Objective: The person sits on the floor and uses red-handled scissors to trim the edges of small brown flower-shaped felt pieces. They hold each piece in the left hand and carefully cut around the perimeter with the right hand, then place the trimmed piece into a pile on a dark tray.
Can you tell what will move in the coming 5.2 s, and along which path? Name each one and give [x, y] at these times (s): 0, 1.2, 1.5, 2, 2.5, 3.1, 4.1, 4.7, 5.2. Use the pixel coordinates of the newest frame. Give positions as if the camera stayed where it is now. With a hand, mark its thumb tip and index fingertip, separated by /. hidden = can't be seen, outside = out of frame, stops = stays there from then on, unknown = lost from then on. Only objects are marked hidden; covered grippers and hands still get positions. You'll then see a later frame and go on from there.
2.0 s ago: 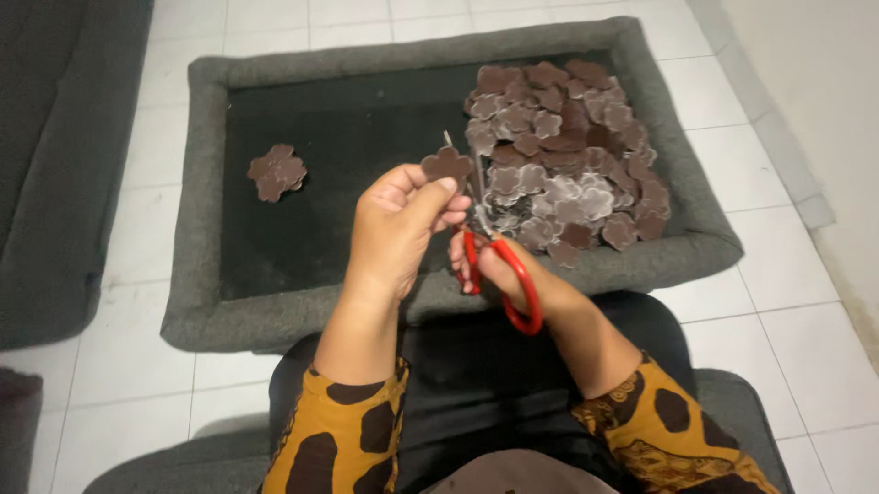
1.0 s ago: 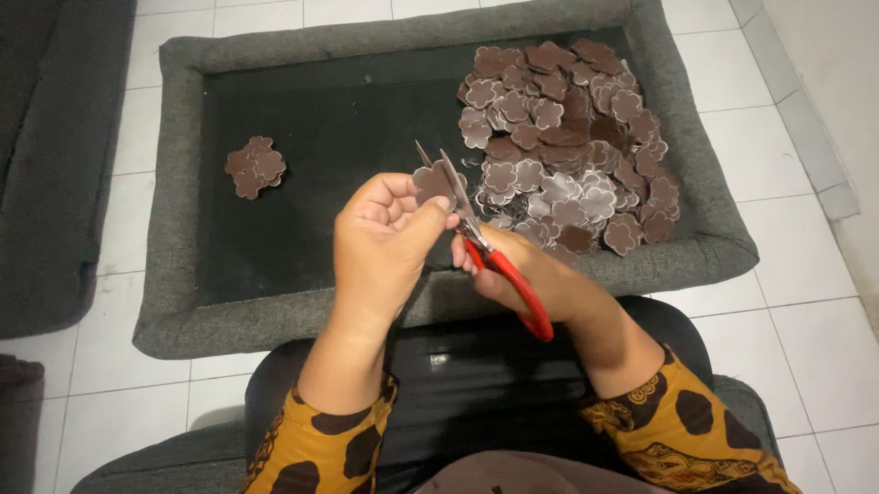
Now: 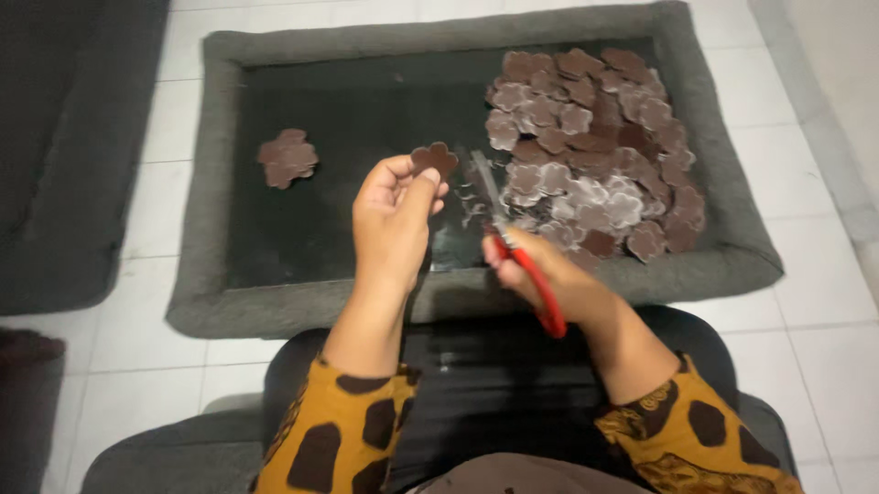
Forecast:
red-handled scissors: [504, 240] [712, 146] [702, 140] [619, 162] [634, 163] [554, 202] [634, 195] [546, 231] [534, 243]
brown flower-shaped felt piece: [434, 161] [285, 165] stops
brown flower-shaped felt piece: hidden hidden hidden [530, 172] [545, 168] [533, 187] [532, 202] [496, 190] [493, 189]
left hand: [433, 171]/[433, 164] [480, 191]/[423, 148] [535, 188]/[504, 162] [530, 171]/[521, 154] [524, 177]/[528, 166] [532, 196]/[530, 161] [507, 204]/[511, 186] [496, 185]/[486, 172] [494, 185]/[484, 168]
right hand: [500, 273]/[498, 263] [761, 133]/[671, 155] [735, 129]/[657, 156] [585, 171]/[589, 186] [573, 177]/[597, 172] [528, 205]/[542, 183] [558, 207]/[583, 202] [514, 257]/[516, 245] [522, 267]/[506, 267]

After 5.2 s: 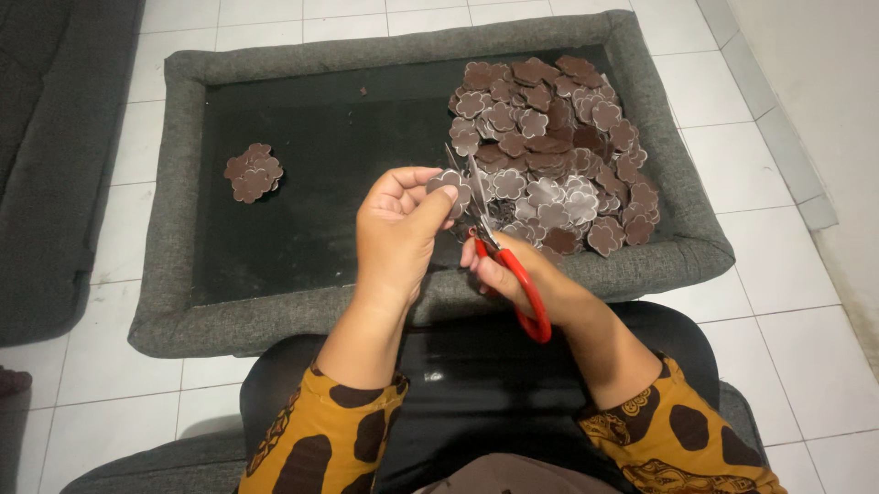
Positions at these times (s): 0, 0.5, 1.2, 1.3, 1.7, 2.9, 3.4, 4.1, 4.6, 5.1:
brown flower-shaped felt piece: [449, 193] [451, 199] [453, 198] [457, 197] [457, 193] [444, 203] [441, 204] [445, 206] [443, 206] [452, 212]
left hand: [449, 190]/[440, 174] [451, 198]/[443, 182] [452, 196]/[446, 179] [449, 195]/[446, 177] [459, 195]/[467, 195] [448, 204]/[450, 209] [447, 204]/[449, 209] [451, 212]/[451, 217] [451, 211]/[451, 218] [461, 218]/[461, 222]
right hand: [480, 266]/[468, 267] [487, 271]/[475, 271] [487, 260]/[491, 274] [490, 260]/[494, 271] [491, 267]/[491, 266] [488, 276]/[501, 277] [486, 276]/[506, 281] [485, 283]/[497, 279] [481, 281]/[501, 278] [485, 290]/[492, 275]

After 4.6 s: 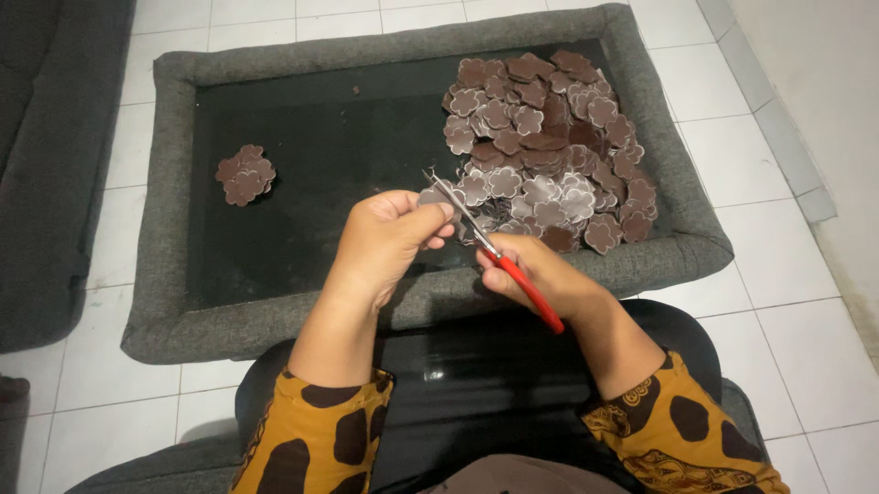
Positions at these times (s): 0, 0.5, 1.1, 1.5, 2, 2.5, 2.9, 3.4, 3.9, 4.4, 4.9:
brown flower-shaped felt piece: [438, 203] [447, 208] [445, 207] [450, 214] [452, 211] [462, 215] [469, 221] [477, 221] [478, 217] [473, 224] [473, 222]
left hand: [445, 207]/[446, 215] [456, 215]/[456, 219] [450, 207]/[450, 209] [458, 217]/[454, 213] [457, 214]/[453, 212] [466, 219]/[463, 217] [475, 221]/[470, 225] [482, 222]/[471, 225] [483, 214]/[470, 222] [472, 217]/[469, 214] [474, 213]/[470, 209]
right hand: [478, 279]/[498, 275] [482, 288]/[489, 273] [481, 284]/[492, 275] [497, 293]/[492, 282] [492, 290]/[493, 279] [495, 293]/[479, 273] [497, 285]/[491, 276] [491, 282]/[471, 251] [480, 263]/[469, 233] [502, 279]/[474, 276] [489, 276]/[482, 270]

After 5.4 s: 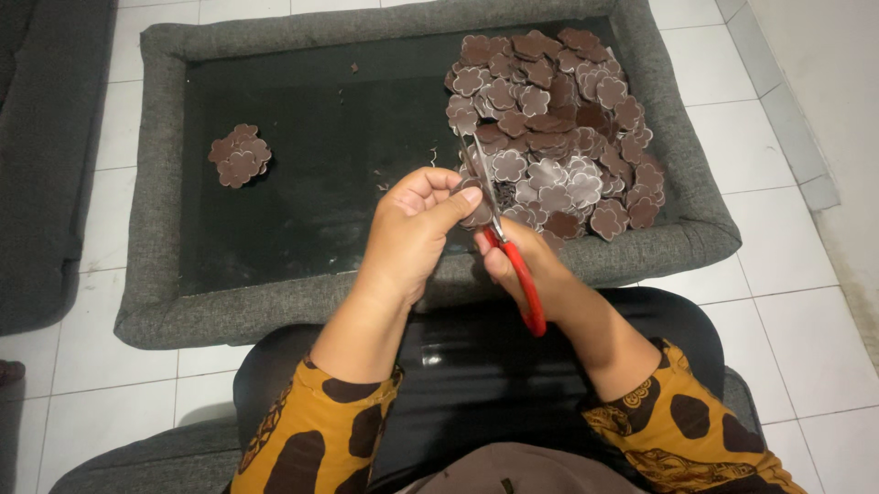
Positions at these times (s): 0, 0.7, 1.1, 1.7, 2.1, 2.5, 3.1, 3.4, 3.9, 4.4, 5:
brown flower-shaped felt piece: [472, 203] [465, 205] [462, 207] [462, 208] [454, 210] [449, 213] [451, 213] [450, 212] [446, 212] [443, 202] [446, 201]
left hand: [472, 191]/[470, 188] [462, 194]/[466, 191] [460, 192]/[464, 192] [459, 194]/[463, 194] [452, 195]/[456, 194] stops
right hand: [489, 257]/[486, 254] [487, 256]/[493, 262] [487, 263]/[495, 261] [485, 262]/[495, 262] stops

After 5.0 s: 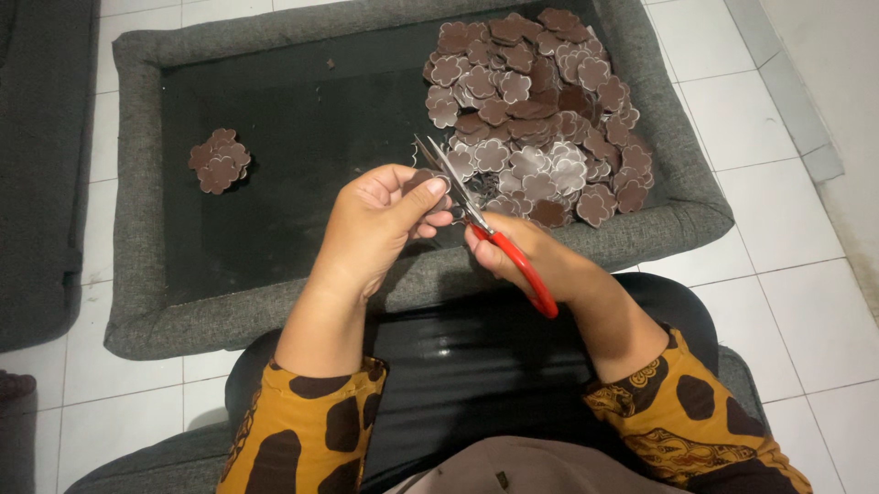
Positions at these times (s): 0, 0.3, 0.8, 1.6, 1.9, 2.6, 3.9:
brown flower-shaped felt piece: [429, 191] [431, 192] [434, 193] [427, 195] [426, 174] stops
left hand: [435, 183]/[438, 185] [437, 184]/[440, 187] [442, 184]/[444, 189] [438, 190]/[441, 192] [440, 176]/[434, 172] [444, 177]/[436, 174] [448, 178]/[438, 164]

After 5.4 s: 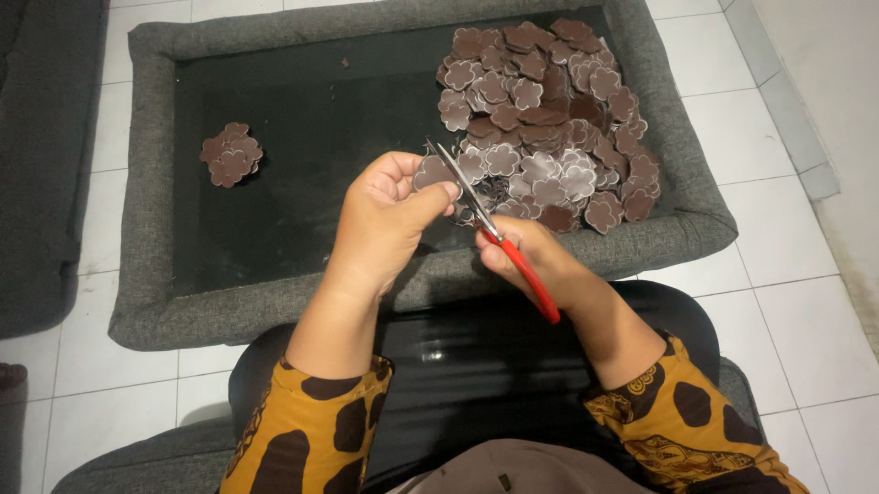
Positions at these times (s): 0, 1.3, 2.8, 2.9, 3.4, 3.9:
left hand: [449, 187]/[441, 170] [440, 188]/[417, 167] [444, 186]/[423, 153] stops
right hand: [480, 255]/[489, 258] [477, 256]/[485, 260] [475, 266]/[485, 254] [475, 267]/[478, 253] stops

